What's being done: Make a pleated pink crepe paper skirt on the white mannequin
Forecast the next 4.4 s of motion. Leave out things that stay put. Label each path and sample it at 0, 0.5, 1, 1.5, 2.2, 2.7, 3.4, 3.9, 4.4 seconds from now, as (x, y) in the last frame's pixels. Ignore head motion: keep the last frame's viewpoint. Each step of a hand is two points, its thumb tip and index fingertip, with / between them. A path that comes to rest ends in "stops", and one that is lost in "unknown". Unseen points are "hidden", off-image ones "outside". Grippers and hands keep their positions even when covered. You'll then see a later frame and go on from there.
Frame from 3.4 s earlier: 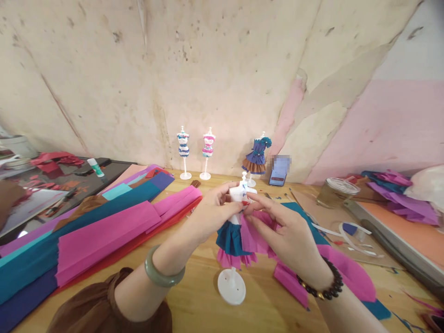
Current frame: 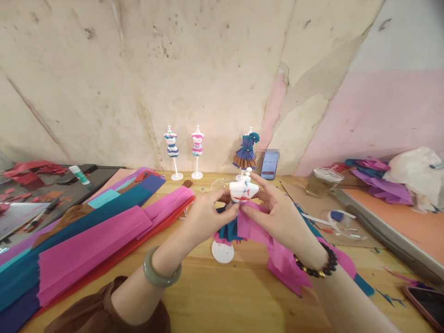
left hand: (235, 206)/(241, 199) (232, 205)/(237, 199) (230, 204)/(233, 195) stops
right hand: (242, 205)/(247, 174) (242, 207)/(249, 169) (241, 205)/(239, 186) (243, 206)/(236, 208) (241, 205)/(237, 206) (241, 205)/(236, 206) (241, 208)/(234, 209) (241, 208)/(235, 208) (245, 206)/(238, 206)

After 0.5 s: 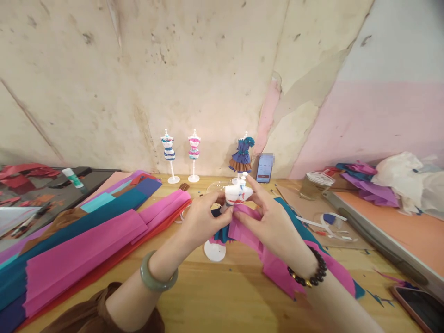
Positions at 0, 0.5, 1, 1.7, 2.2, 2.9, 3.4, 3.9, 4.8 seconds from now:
right hand: (237, 210)/(244, 173) (236, 208)/(234, 190) (238, 209)/(231, 212) (236, 208)/(232, 209) (236, 209)/(232, 210) (236, 211)/(230, 212) (236, 212)/(230, 212) (240, 209)/(233, 210) (236, 211)/(230, 212)

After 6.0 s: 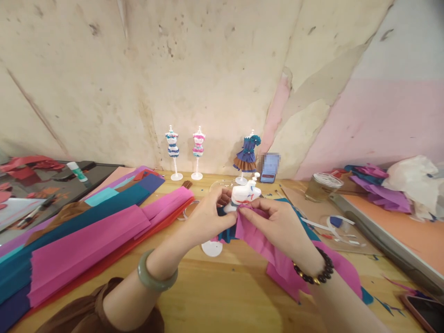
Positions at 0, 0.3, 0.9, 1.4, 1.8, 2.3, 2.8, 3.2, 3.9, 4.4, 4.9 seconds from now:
left hand: (234, 214)/(237, 200) (233, 215)/(237, 200) (242, 206)/(236, 202) (239, 204)/(232, 209) (235, 208)/(232, 212) (237, 208)/(238, 201) (232, 209)/(231, 203) (237, 207)/(238, 195) (235, 207)/(239, 199) (234, 208)/(237, 204) unknown

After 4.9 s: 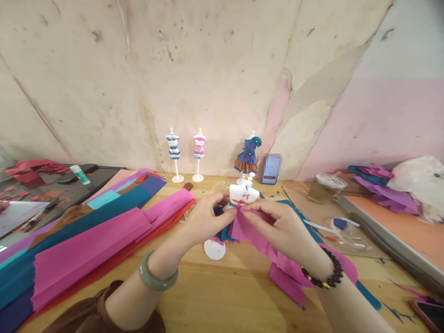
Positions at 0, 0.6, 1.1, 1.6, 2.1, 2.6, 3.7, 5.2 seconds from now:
white mini mannequin with teal and pink skirt: (236, 206) (237, 206) (237, 207) (239, 208) (240, 209) (237, 210) (219, 212) (227, 217)
pink crepe paper strip: (258, 238) (260, 240) (261, 242) (262, 241) (263, 242) (259, 240) (235, 212) (246, 238)
right hand: (245, 213)/(240, 216) (245, 213)/(240, 215) (245, 212)/(243, 217) (245, 212)/(245, 220) (246, 211)/(246, 217) (245, 213)/(242, 214) (235, 227)/(228, 230) (237, 214)/(234, 210)

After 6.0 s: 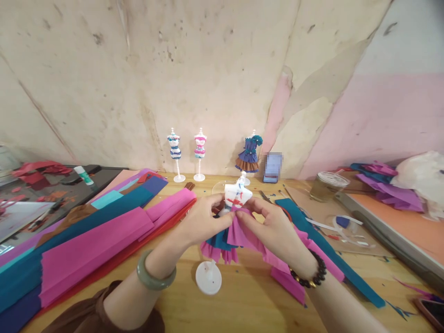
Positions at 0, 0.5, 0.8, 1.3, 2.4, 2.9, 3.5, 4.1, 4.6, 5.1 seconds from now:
white mini mannequin with teal and pink skirt: (230, 216) (230, 215) (230, 215) (231, 215) (232, 217) (220, 216) (218, 215) (224, 218) (230, 217) (231, 217)
pink crepe paper strip: (250, 236) (253, 237) (254, 239) (255, 240) (255, 242) (243, 222) (233, 213) (247, 238) (250, 246) (250, 246)
left hand: (234, 214)/(241, 206) (236, 210)/(239, 209) (237, 211)/(238, 211) (235, 213)/(235, 214) (242, 212)/(240, 209) (231, 199)/(231, 198) (227, 197)/(226, 197) (235, 207)/(237, 206) (237, 214)/(243, 210) (234, 218)/(241, 212)
right hand: (240, 212)/(234, 208) (243, 212)/(243, 221) (243, 216)/(239, 221) (242, 215)/(238, 219) (241, 214)/(248, 224) (238, 230)/(235, 220) (238, 230)/(228, 230) (245, 210)/(242, 210) (240, 216)/(240, 221) (240, 217)/(240, 221)

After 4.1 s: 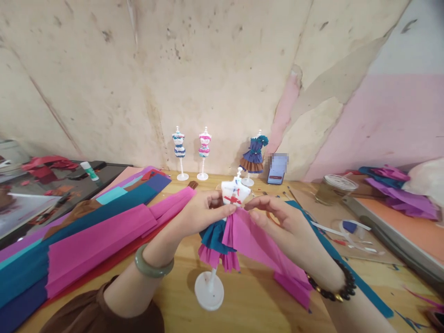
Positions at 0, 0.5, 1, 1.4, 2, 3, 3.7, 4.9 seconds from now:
pink crepe paper strip: (252, 239) (254, 247) (254, 247) (255, 245) (254, 245) (251, 243) (251, 237) (252, 245)
left hand: (241, 207)/(242, 206) (242, 215)/(248, 211) (238, 218)/(246, 212) (239, 217)/(244, 212) (239, 217)/(243, 212) (241, 221)/(243, 214) (242, 211)/(241, 206) (237, 220)/(238, 203)
right hand: (251, 211)/(247, 210) (245, 217)/(245, 221) (245, 218)/(245, 222) (248, 223)/(243, 227) (244, 222)/(242, 226) (246, 217)/(246, 224) (246, 217)/(245, 213) (245, 220)/(241, 222)

